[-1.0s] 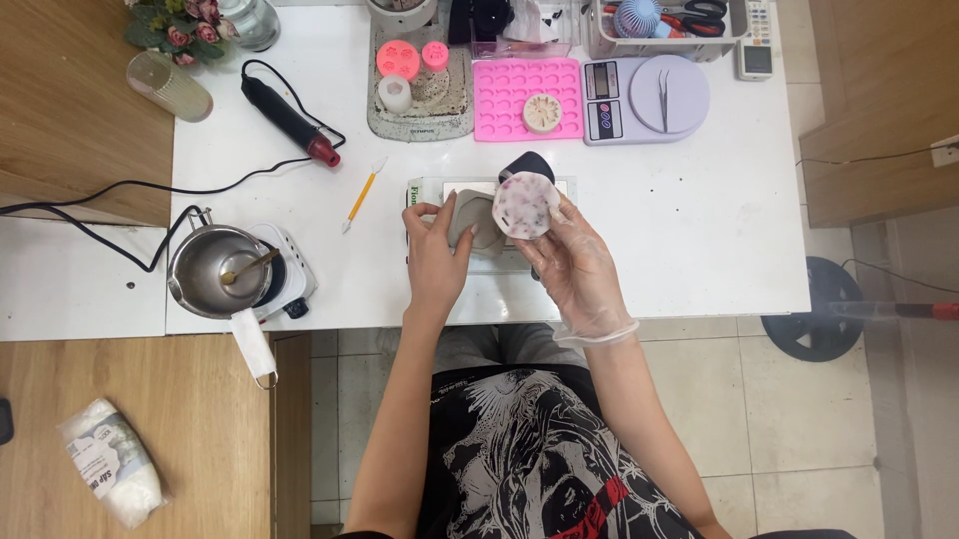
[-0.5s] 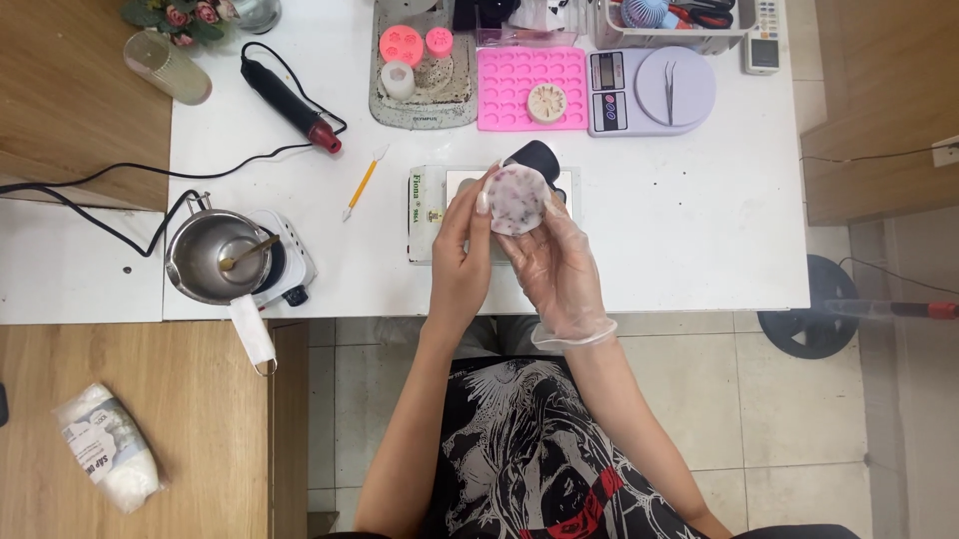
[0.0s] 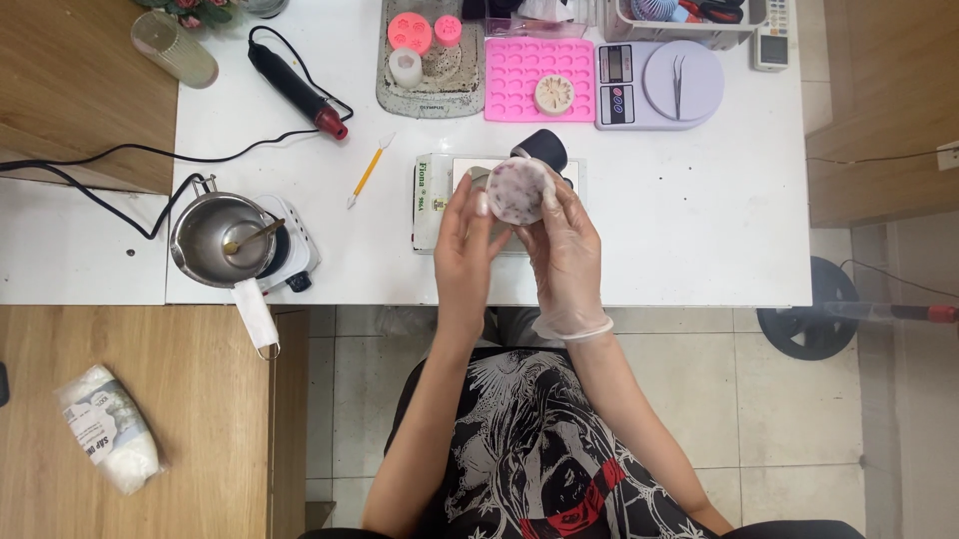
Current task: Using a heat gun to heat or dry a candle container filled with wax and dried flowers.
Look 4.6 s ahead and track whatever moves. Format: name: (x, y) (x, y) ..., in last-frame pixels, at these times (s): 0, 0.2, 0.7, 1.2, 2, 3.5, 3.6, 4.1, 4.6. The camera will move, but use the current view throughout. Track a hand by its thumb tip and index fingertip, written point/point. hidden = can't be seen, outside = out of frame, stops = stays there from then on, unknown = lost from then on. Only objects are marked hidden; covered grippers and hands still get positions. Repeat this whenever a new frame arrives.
round wax disc with dried flowers: (517, 190) (514, 197) (495, 222) (486, 219) (488, 221) (577, 209) (577, 208) (547, 213) (475, 187)
grey candle container: (478, 186) (478, 186) (478, 186) (478, 186) (478, 186) (476, 203) (454, 204) (486, 195) (471, 201)
left hand: (481, 209)/(469, 176) (512, 224)/(484, 178) (454, 218)/(493, 184) (450, 213)/(482, 176) (457, 213)/(485, 179) (473, 221)/(470, 201) (460, 207)/(454, 203) (495, 221)/(447, 170) (480, 229)/(438, 185)
right hand: (551, 196)/(538, 172) (534, 206)/(528, 176) (493, 261)/(515, 181) (497, 262)/(490, 210) (492, 258)/(489, 214) (609, 214)/(594, 196) (609, 213)/(595, 195) (563, 217)/(568, 192) (489, 202)/(471, 173)

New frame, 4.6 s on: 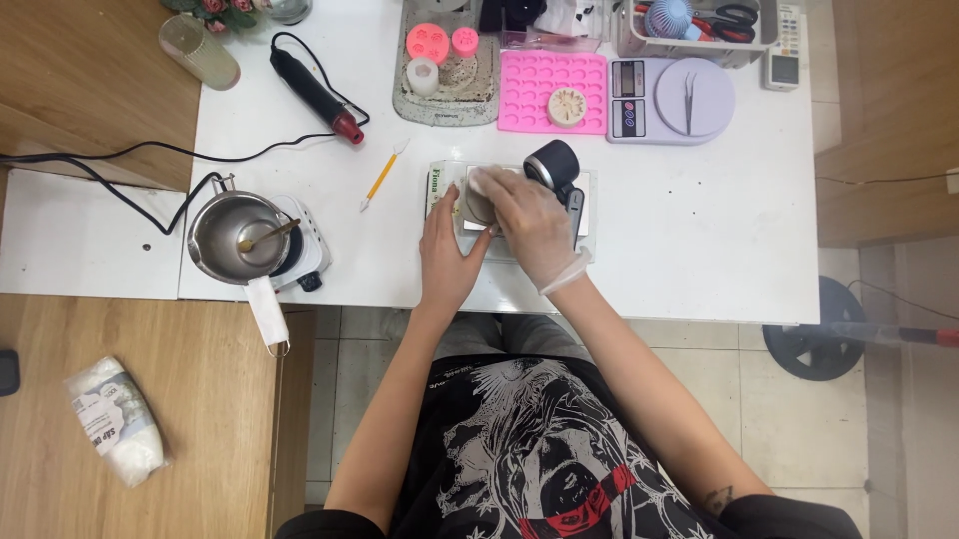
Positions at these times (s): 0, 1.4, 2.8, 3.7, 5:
left hand: (489, 231)/(449, 186) (507, 227)/(473, 170) (496, 218)/(450, 162) (493, 215)/(452, 161) (522, 216)/(478, 147)
right hand: (499, 204)/(482, 175) (508, 236)/(520, 187) (475, 235)/(481, 178) (469, 239)/(483, 183) (549, 204)/(570, 192)

